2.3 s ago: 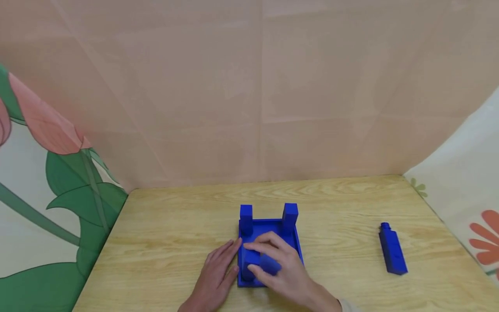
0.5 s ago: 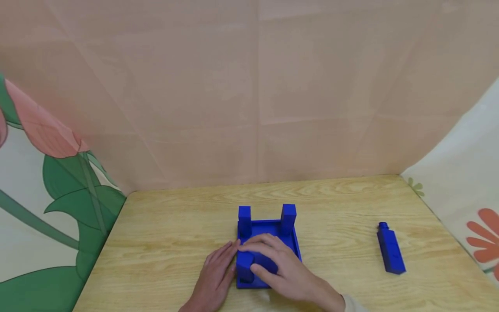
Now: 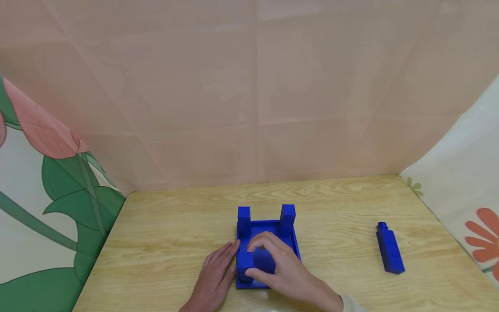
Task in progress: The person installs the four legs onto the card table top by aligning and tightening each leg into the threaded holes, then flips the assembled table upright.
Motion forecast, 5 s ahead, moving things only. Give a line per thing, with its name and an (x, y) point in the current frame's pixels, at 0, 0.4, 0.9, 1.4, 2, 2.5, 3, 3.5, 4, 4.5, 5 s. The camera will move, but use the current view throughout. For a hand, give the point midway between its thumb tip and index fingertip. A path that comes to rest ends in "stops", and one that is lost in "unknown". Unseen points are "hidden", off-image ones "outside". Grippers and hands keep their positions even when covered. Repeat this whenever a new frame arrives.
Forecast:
left hand: (246, 254) (246, 254) (246, 254) (246, 254) (246, 254) (246, 254) (246, 254) (244, 261) (255, 266) stops

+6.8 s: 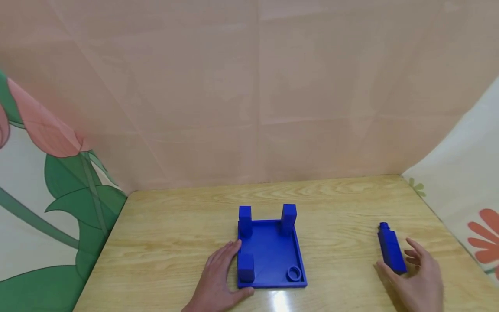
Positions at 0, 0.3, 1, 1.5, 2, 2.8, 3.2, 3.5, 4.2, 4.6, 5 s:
blue table leg: (392, 250) (391, 250) (393, 249) (397, 251) (389, 255) (350, 250) (323, 254) (312, 259) (304, 262) stops
right hand: (403, 249) (401, 250) (411, 251) (418, 252) (409, 249) (364, 239) (335, 245) (324, 251) (312, 255) stops

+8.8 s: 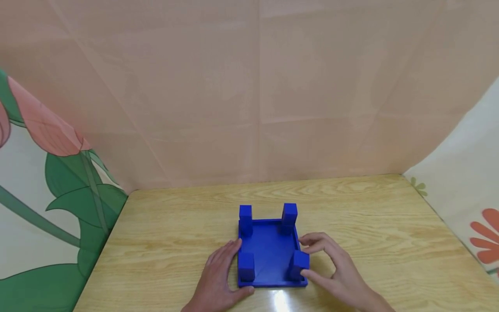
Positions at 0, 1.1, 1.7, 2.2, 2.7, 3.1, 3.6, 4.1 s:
blue square table top: (271, 253) (271, 253) (271, 253) (271, 253) (271, 253) (271, 253) (273, 246) (283, 251)
blue table leg: (246, 266) (246, 266) (246, 266) (246, 266) (246, 266) (246, 266) (248, 256) (251, 233)
blue table leg: (299, 265) (298, 265) (299, 265) (299, 265) (299, 265) (299, 265) (308, 254) (312, 228)
left hand: (258, 263) (258, 263) (258, 264) (258, 264) (258, 267) (259, 267) (258, 263) (251, 252)
right hand: (311, 263) (308, 261) (309, 258) (311, 264) (305, 264) (302, 265) (309, 263) (324, 248)

